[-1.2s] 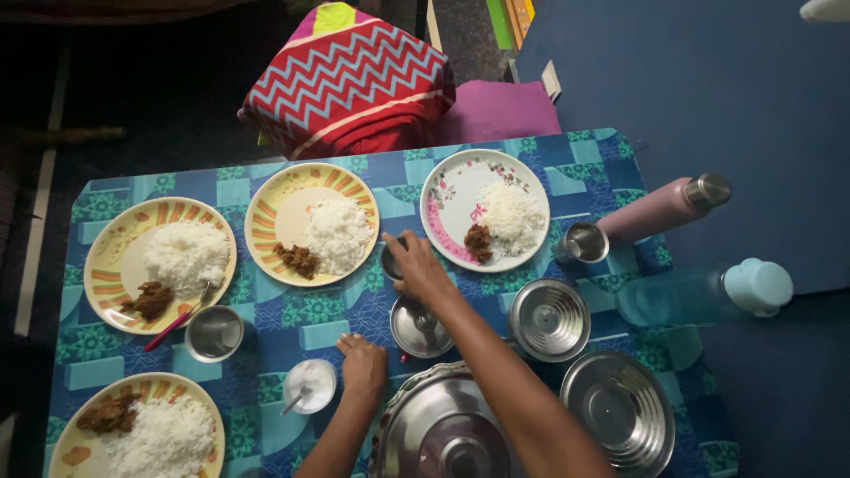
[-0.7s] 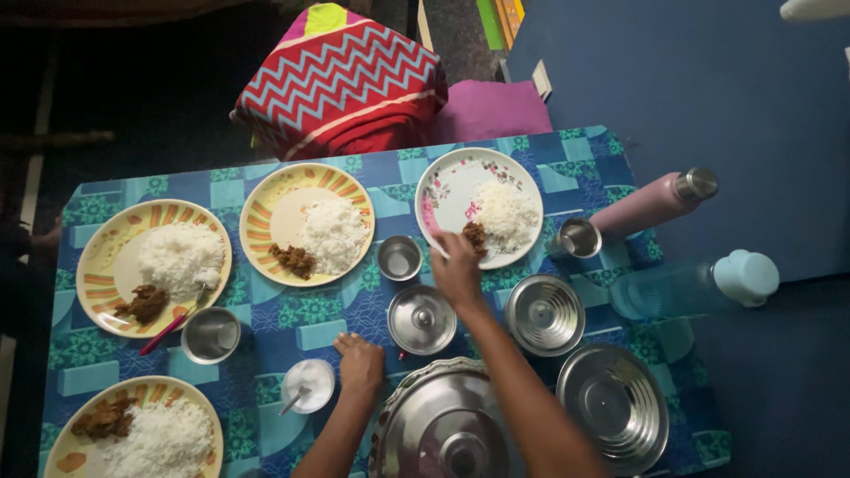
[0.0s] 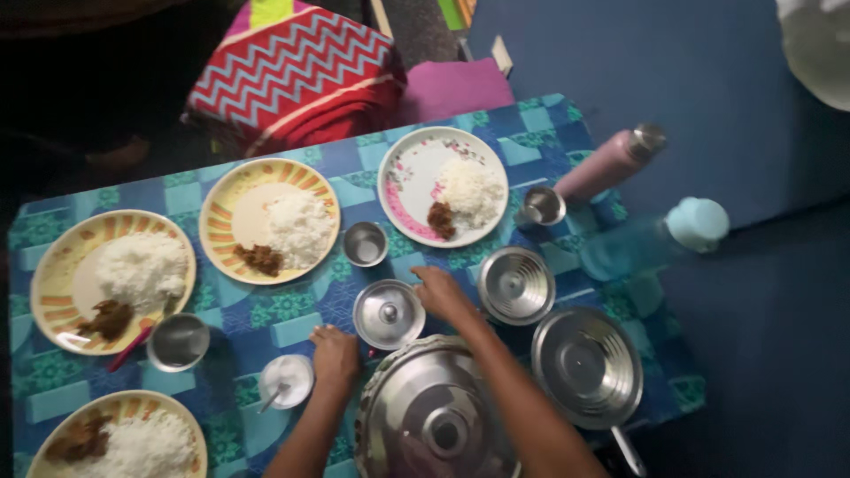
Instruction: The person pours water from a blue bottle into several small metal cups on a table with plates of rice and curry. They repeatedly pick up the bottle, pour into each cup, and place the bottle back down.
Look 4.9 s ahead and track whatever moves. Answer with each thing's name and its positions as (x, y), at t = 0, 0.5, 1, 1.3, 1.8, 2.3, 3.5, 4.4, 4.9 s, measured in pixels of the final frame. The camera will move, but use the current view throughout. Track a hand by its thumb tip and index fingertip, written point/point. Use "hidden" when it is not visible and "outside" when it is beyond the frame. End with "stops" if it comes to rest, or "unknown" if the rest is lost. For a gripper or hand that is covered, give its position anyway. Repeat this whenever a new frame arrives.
small steel pot with knobbed lid: (389, 315) (389, 315) (389, 315) (389, 315) (381, 306) (355, 306) (357, 318) stops
left hand: (345, 350)/(336, 335) (340, 345)/(332, 335) (345, 335)/(337, 330) (386, 327)/(391, 277) (406, 326)/(425, 317) (383, 310)/(395, 306) (404, 378)/(406, 366) (406, 381)/(411, 362) (388, 401)/(395, 375)
right hand: (418, 286)/(411, 268) (499, 362)/(491, 349) (536, 432)/(531, 415) (551, 470)/(559, 449) (500, 473)/(506, 458) (502, 473)/(500, 458) (496, 475)/(498, 460) outside/(493, 471) outside/(496, 473)

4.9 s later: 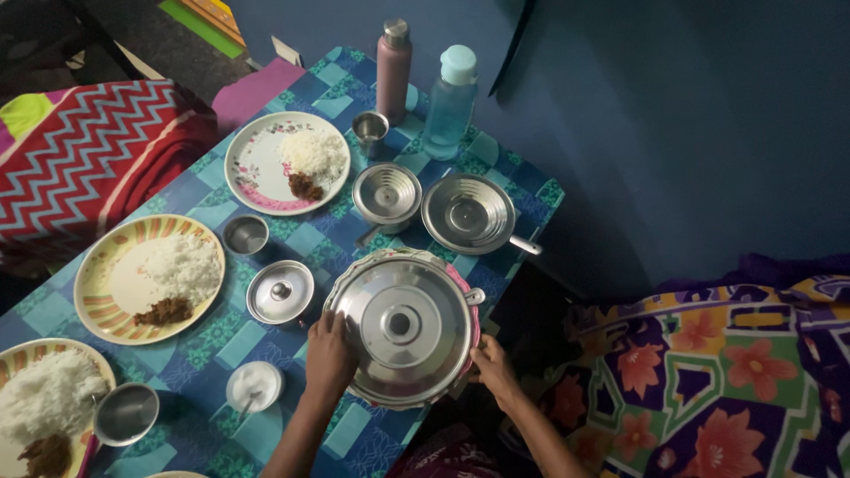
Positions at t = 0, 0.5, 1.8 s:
left hand: (350, 334)/(342, 312) (366, 346)/(358, 337) (334, 352)/(324, 339)
right hand: (473, 348)/(473, 335) (478, 344)/(490, 318) (367, 404)/(343, 378)

